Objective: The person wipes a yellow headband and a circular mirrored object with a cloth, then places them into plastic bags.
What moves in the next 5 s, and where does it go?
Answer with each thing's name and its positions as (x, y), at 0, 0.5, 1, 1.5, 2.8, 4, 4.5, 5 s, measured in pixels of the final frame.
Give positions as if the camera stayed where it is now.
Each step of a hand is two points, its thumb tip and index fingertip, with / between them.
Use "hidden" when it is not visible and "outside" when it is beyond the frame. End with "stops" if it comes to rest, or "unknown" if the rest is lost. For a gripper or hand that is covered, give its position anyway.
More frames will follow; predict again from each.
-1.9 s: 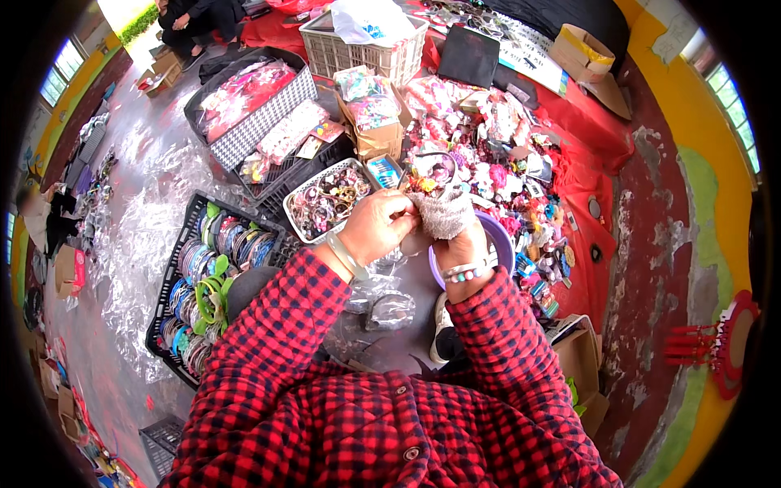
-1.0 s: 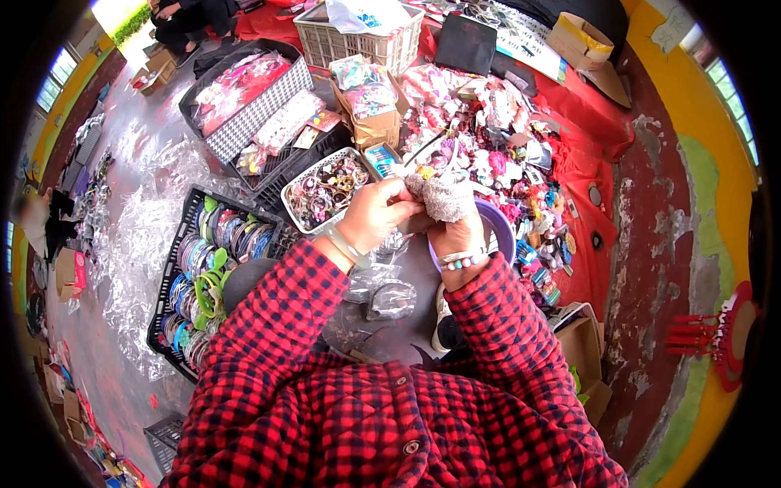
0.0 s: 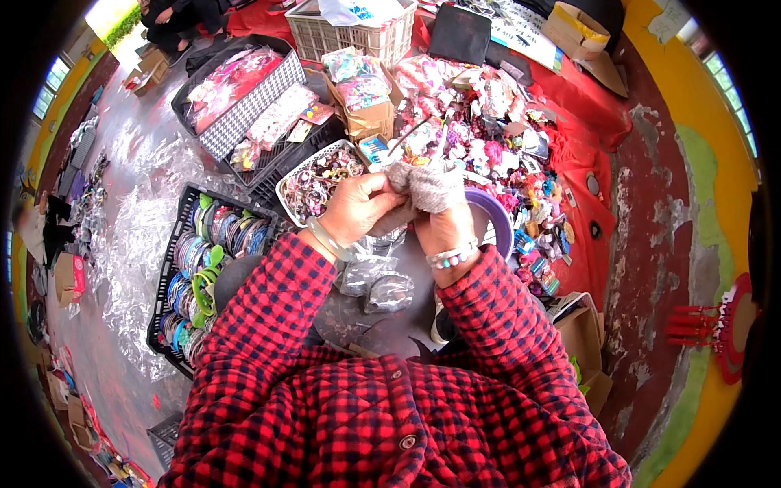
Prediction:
grey-brown cloth: (425, 189) (455, 182) (484, 174) (435, 184) stops
thin pink headband with flower decoration: (417, 144) (431, 170) (357, 122) (385, 144) (406, 150) (419, 177) (420, 183) (417, 194)
left hand: (403, 198)/(402, 198) (391, 193)/(389, 197) (309, 135)/(319, 147) (346, 150)/(355, 161) (395, 182)/(392, 177) (404, 203)/(405, 205) (406, 207)/(408, 212) (411, 214)/(408, 220)
right hand: (425, 170)/(421, 169) (489, 150)/(473, 144) (509, 138)/(492, 130) (454, 158)/(432, 151) (457, 151)/(438, 157) (425, 168)/(419, 163) (444, 158)/(439, 153) (439, 163)/(437, 156)

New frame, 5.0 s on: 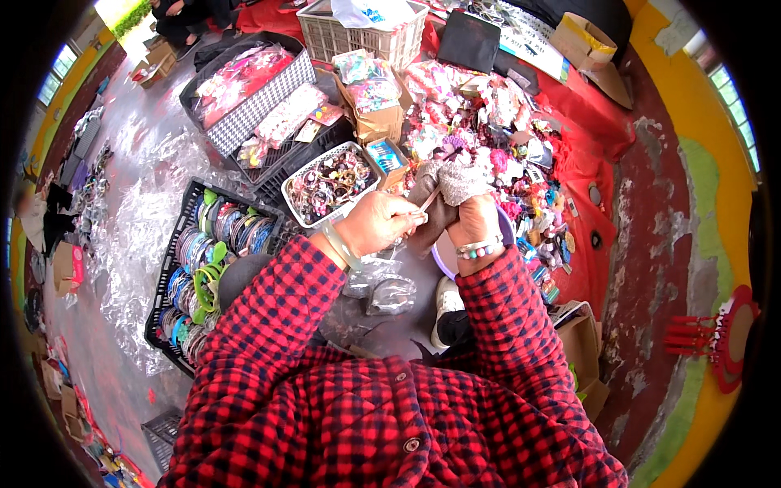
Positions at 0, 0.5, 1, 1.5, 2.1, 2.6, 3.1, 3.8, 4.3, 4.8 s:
grey-brown cloth: (448, 190) (477, 178) (459, 189) (426, 202) (425, 205) (414, 213) (421, 211) (412, 206) (412, 221) (407, 240)
thin pink headband with flower decoration: (428, 199) (401, 207) (390, 158) (387, 177) (383, 175) (390, 192) (369, 179) (393, 188) (385, 150) (179, 153)
left hand: (421, 219)/(418, 225) (395, 202)/(404, 206) (355, 152)/(367, 156) (353, 146)/(385, 161) (359, 159)/(369, 159) (383, 165)/(383, 178) (355, 145)/(355, 153) (380, 164)/(393, 178) (340, 139)/(363, 150) (182, 161)/(201, 157)
right hand: (451, 170)/(449, 162) (504, 153)/(498, 148) (460, 170)/(450, 167) (414, 204)/(404, 190) (414, 208)/(409, 190) (408, 203)/(399, 194) (417, 212)/(404, 200) (398, 209)/(392, 186) (403, 224)/(396, 213) (404, 234)/(394, 223)

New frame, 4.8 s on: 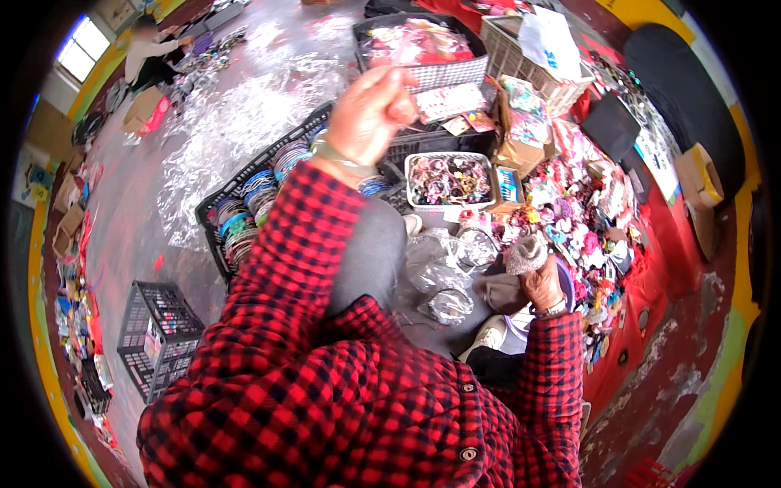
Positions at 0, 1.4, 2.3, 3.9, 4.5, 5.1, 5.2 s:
grey-brown cloth: (517, 265) (588, 285) (502, 297) (534, 297) (523, 272) (532, 281) (533, 282)
black beaded headband: (476, 246) (476, 246) (476, 246) (527, 202) (555, 221) (558, 226) (562, 225)
clear plastic bag: (476, 249) (476, 249) (473, 251) (536, 197) (580, 202) (528, 192) (509, 201)
left hand: (396, 79)/(414, 88) (477, 193)/(476, 192) (455, 246)/(453, 227) (497, 184)/(503, 174) (502, 229)/(510, 210) (485, 175)/(487, 175) (479, 181)/(478, 181)
right hand: (518, 258)/(514, 246) (648, 289)/(635, 262) (519, 315)/(503, 286) (542, 278)/(536, 272) (563, 222)/(547, 215) (541, 227)/(535, 231) (540, 233)/(537, 235)

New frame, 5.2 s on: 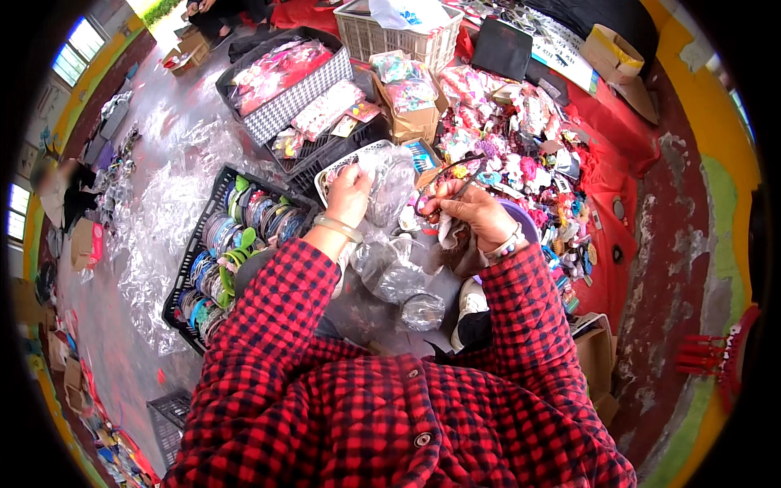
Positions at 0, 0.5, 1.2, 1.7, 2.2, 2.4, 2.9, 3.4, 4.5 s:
grey-brown cloth: (461, 246) (459, 234) (469, 184) (478, 214) (458, 215) (431, 207) (504, 171) (463, 193) (523, 180)
black beaded headband: (449, 183) (451, 188) (432, 174) (433, 183) (433, 181) (438, 170) (452, 144) hidden (447, 170)
clear plastic bag: (390, 185) (449, 231) stops
left hand: (373, 174)/(373, 173) (430, 212)/(437, 211) (421, 198)/(423, 204) (421, 201)/(423, 205) (427, 197)/(434, 183) (415, 175)/(417, 168) (431, 170)/(434, 172) (450, 197)/(455, 193) (408, 161)/(414, 170)
right hand: (444, 196)/(443, 199) (460, 184)/(448, 183) (490, 174)/(483, 161) (501, 171)/(494, 165) (474, 176)/(464, 164) (466, 208)/(468, 195) (523, 154)/(494, 148) (478, 173)/(463, 163) (543, 167)/(535, 161)

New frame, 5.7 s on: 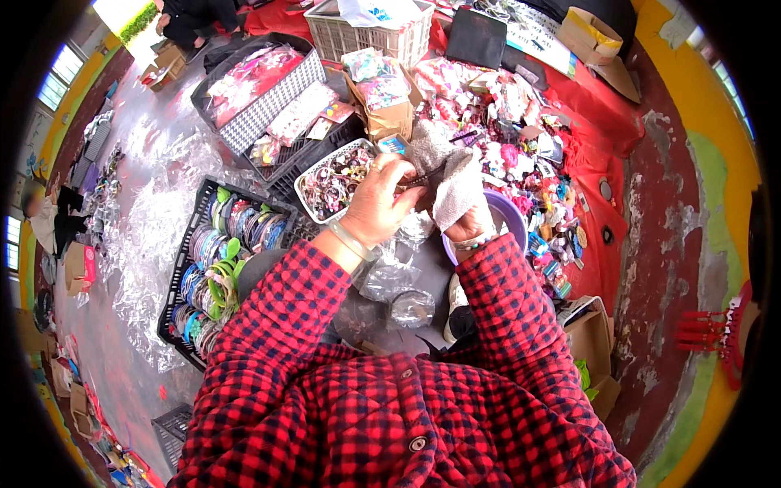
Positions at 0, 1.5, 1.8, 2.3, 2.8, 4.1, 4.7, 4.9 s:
grey-brown cloth: (447, 174) (470, 173) (492, 169) (490, 163) (443, 189) (479, 179) (453, 183) (437, 181)
black beaded headband: (425, 178) (435, 156) (437, 162) (415, 144) (415, 183) (386, 154) (197, 231) (238, 213)
left hand: (421, 189)/(412, 174) (424, 207)/(426, 205) (418, 211)/(420, 209) (354, 142)/(365, 159) (377, 157)/(383, 172) (392, 175)/(403, 164) (200, 245)/(211, 225) (248, 236)/(259, 212)
right hand: (463, 161)/(435, 148) (497, 153)/(481, 145) (507, 142)/(503, 138) (520, 140)/(508, 126) (467, 152)/(455, 156) (468, 164)/(465, 160) (434, 181)/(437, 173) (470, 148)/(434, 138)

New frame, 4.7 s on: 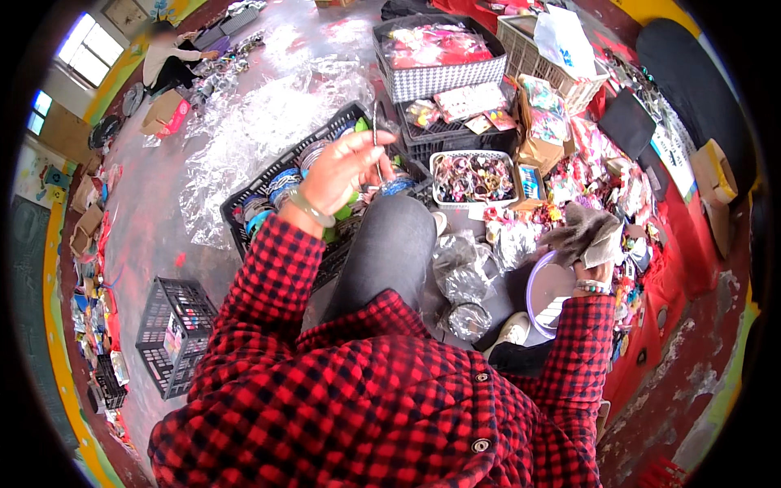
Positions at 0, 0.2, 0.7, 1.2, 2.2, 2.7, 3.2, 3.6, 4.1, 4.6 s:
grey-brown cloth: (586, 234) (583, 225) (569, 234) (557, 255) (564, 261) (544, 264) (569, 262) (530, 262) (577, 250) (529, 254)
black beaded headband: (376, 137) (435, 147) (538, 236) (546, 244) (550, 239) (531, 246) (550, 230) (557, 224) (564, 218) hidden
left hand: (374, 150)/(390, 141) (435, 172)/(451, 159) (535, 243)/(539, 240) (532, 245)/(523, 253) (520, 230)/(521, 243) (520, 246)/(524, 250) (514, 213)/(513, 229) (527, 239)/(536, 251) (529, 219)/(537, 230) (527, 244)/(536, 247)
right hand: (573, 224)/(577, 219) (619, 215)/(597, 192) (559, 242)/(566, 225) (540, 253)/(546, 242) (545, 256)/(546, 245) (543, 256)/(550, 255) (573, 252)/(561, 242) (532, 256)/(536, 251) (591, 240)/(579, 229) (537, 248)/(542, 245)

